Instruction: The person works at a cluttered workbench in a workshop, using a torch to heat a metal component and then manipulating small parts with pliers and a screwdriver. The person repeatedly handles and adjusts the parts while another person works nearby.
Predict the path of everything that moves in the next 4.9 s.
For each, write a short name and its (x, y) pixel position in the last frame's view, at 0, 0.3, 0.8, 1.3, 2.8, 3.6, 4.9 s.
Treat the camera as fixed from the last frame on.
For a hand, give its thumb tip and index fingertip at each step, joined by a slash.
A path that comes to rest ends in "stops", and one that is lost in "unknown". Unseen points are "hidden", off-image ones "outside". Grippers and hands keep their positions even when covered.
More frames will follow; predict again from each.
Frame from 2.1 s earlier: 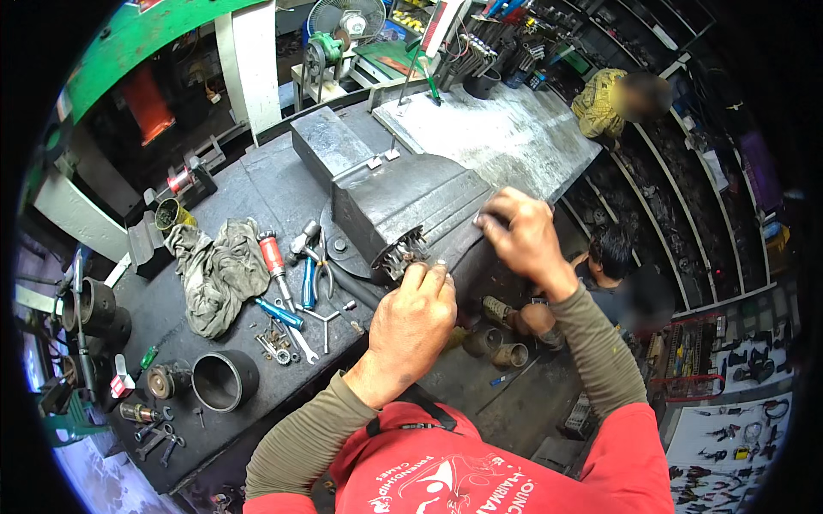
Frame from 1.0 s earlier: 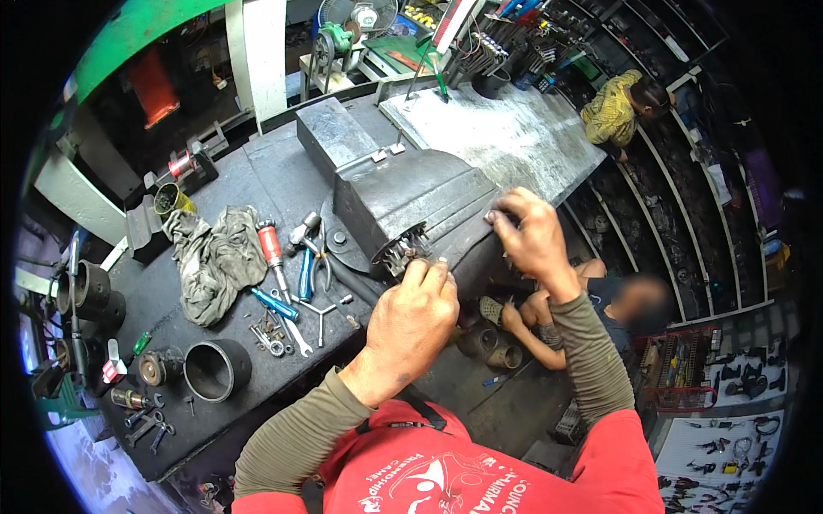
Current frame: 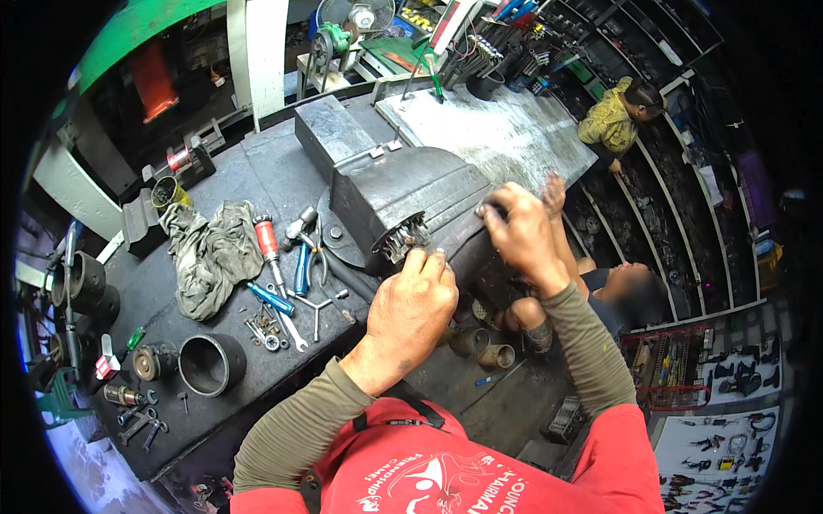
small grey carbon brush: (482, 211) (511, 190) (520, 214) (378, 152) stops
small grey carbon brush: (393, 145) (393, 145) (393, 145) hidden (422, 398) (478, 218) (543, 194)
long dark sandpaper strip: (460, 235) (468, 230) (468, 232) (459, 231) (478, 234) (459, 240) (472, 227)
right hand: (480, 212)/(489, 208) (516, 192)/(505, 190) (535, 220)/(513, 209) (387, 149)/(388, 141) (419, 400)/(415, 391) (475, 217)/(483, 210) (551, 189)/(545, 186)

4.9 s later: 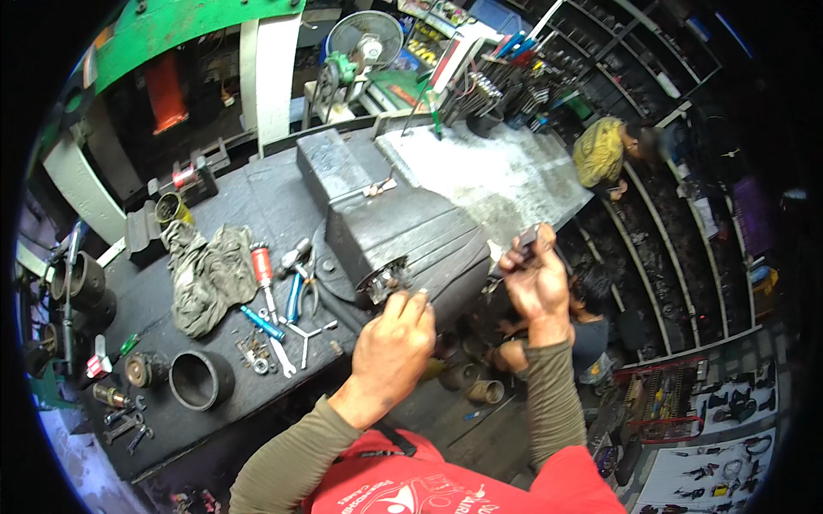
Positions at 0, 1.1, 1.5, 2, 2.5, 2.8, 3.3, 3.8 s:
small grey carbon brush: (527, 238) (463, 264) (453, 272) (492, 248) (460, 263) (477, 239) (490, 275) (493, 317)
long dark sandpaper strip: (457, 269) (443, 282) (437, 285) (454, 271) (441, 282) (448, 274) (453, 270) (459, 274)
right hand: (536, 232)/(531, 228) (461, 262)/(465, 259) (456, 268)/(459, 264) (499, 243)/(492, 246) (460, 261)/(465, 258) (478, 237)/(474, 238) (506, 280)/(492, 256) (484, 328)/(523, 300)

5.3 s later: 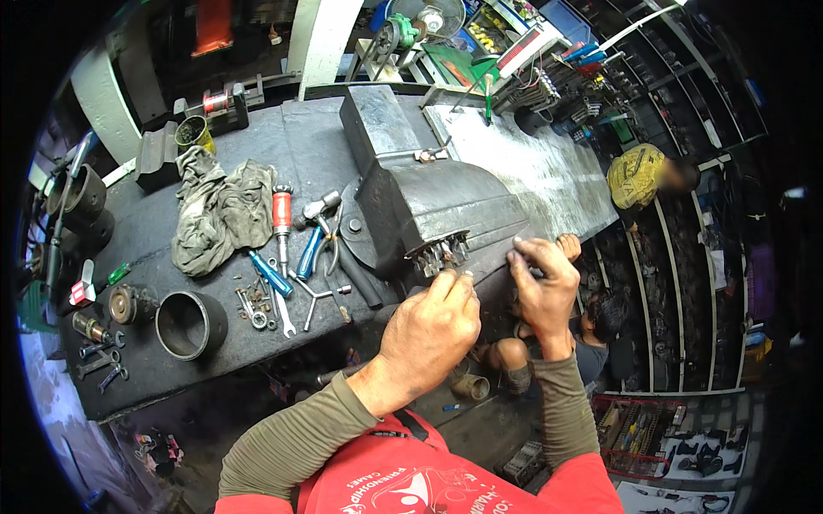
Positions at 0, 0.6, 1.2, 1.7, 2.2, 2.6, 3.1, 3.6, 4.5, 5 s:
small grey carbon brush: (513, 252) (513, 255) (441, 154) (441, 154) (441, 154) hidden hidden hidden hidden hidden
long dark sandpaper strip: (491, 262) (491, 269) (487, 259) (474, 256) (470, 268) (297, 380) (163, 495) (174, 510) outside (97, 474)
left hand: (459, 321)/(469, 291) (459, 325)/(468, 296) (456, 316)/(465, 289) (430, 313)/(455, 291) (421, 329)/(445, 310) (251, 447)/(246, 447) outside outside outside unknown
right hand: (516, 256)/(520, 242) (513, 265)/(516, 254) (474, 173)/(476, 160) (532, 235)/(517, 215) (528, 269)/(523, 248) (347, 402)/(333, 370) (165, 504)/(162, 502) outside/(165, 513) outside (113, 429)/(110, 408)

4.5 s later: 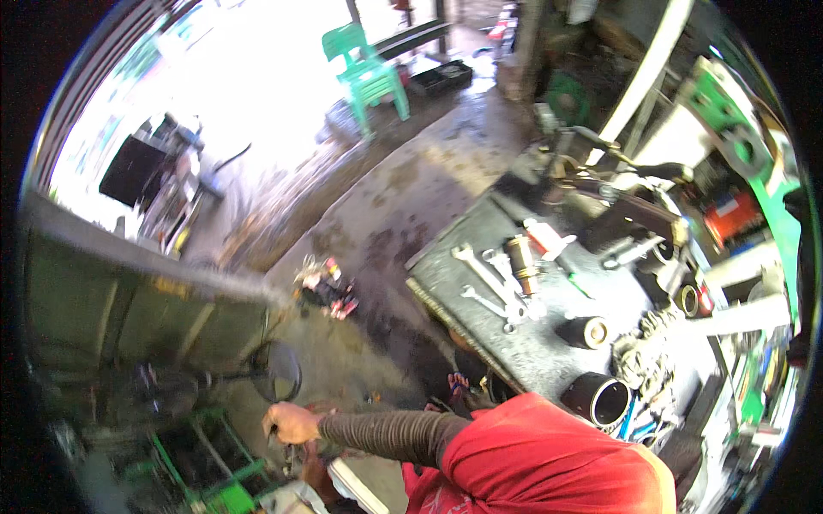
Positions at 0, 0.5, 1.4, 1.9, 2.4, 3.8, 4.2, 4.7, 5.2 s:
long dark sandpaper strip: (285, 446) (359, 299) (456, 258) stops
dirty grey-green rag: (647, 353) (647, 353) (647, 353) (644, 352) (688, 372) (720, 390) (657, 363) (664, 372) (664, 372)
black-handled soldering iron: (604, 206) (604, 206) (604, 206) (604, 206) (604, 206) (604, 206) (604, 206) (617, 231) (663, 271)
left hand: (316, 447)/(302, 436) (328, 288)/(328, 265) (546, 278)/(578, 276) (615, 353)/(622, 339) (688, 361)/(685, 359) (676, 425)/(678, 420) (545, 362)/(547, 356) (471, 347)/(476, 342) (451, 335)/(454, 331)
right hand: (282, 434)/(274, 432) (443, 324)/(448, 303) (663, 393)/(664, 380) (655, 350)/(659, 342) (720, 371)/(723, 343) (741, 369)/(740, 369) (669, 349)/(676, 348) (616, 236)/(606, 239) (656, 312)/(656, 315)

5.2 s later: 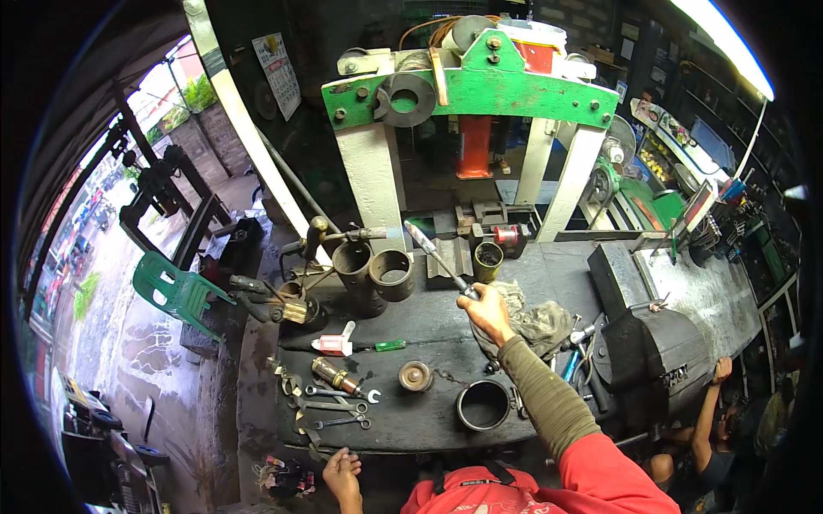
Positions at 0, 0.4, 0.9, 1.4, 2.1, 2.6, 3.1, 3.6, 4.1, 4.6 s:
dirty grey-green rag: (530, 323) (530, 323) (530, 323) (530, 323) (530, 323) (530, 323) (530, 323) (515, 311) (468, 330) (462, 320)
black-handled soldering iron: (444, 263) (531, 263) (507, 256) (522, 271) (384, 276) stops
yellow tin can: (487, 261) (487, 261) (487, 261) (487, 261) (487, 261) (485, 264) (521, 256) (594, 414) (543, 327) (530, 320)
left hand: (345, 456)/(347, 451) (357, 480)/(358, 475) (370, 495)/(370, 489) (355, 472)/(357, 466) (340, 482)/(340, 476) (328, 493)/(327, 488) (484, 378)/(479, 350) (482, 312)/(476, 305) (440, 333)/(437, 322) (460, 347)/(454, 326)
right hand: (460, 302)/(469, 299) (551, 269)/(553, 262) (523, 256)/(522, 252) (544, 300)/(549, 294) (360, 308)/(370, 308) (474, 284)/(503, 261) (500, 274)/(534, 254) (573, 428)/(595, 403) (529, 348)/(552, 321) (546, 348)/(562, 324)

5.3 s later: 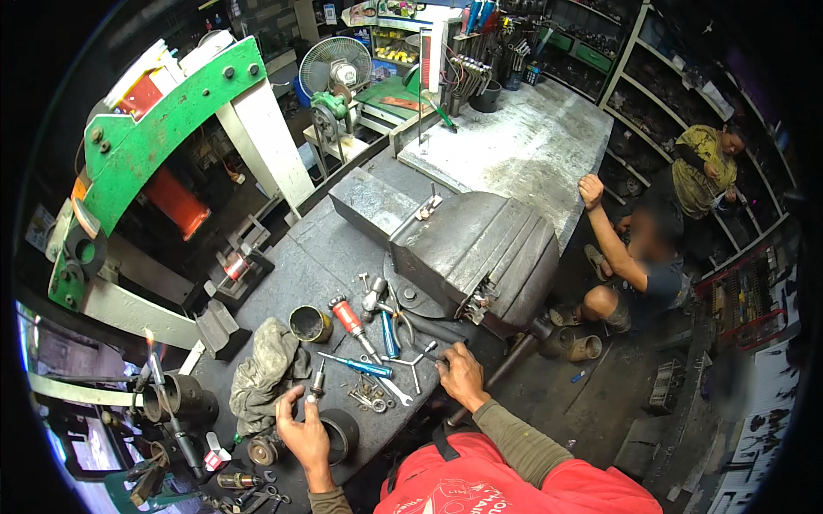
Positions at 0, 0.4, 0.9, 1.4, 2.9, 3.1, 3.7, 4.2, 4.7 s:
thin metal blade: (433, 359) (437, 383) (306, 322) (315, 319) (484, 392) (543, 303) (501, 272) (504, 279) (504, 280)
left hand: (308, 402)/(301, 392) (304, 449)/(296, 445) (336, 506)/(330, 504) (322, 503)/(317, 500) (318, 458)/(312, 452) (349, 442)/(344, 436) (406, 439)/(400, 436) (394, 434)/(388, 430) (391, 431)/(386, 426)
right hand: (439, 364)/(443, 356) (443, 372)/(446, 367) (310, 319)/(308, 312) (316, 318)/(315, 311) (546, 366)/(536, 361) (595, 289)/(586, 280) (535, 254)/(526, 251) (546, 266)/(540, 260) (549, 264)/(542, 260)

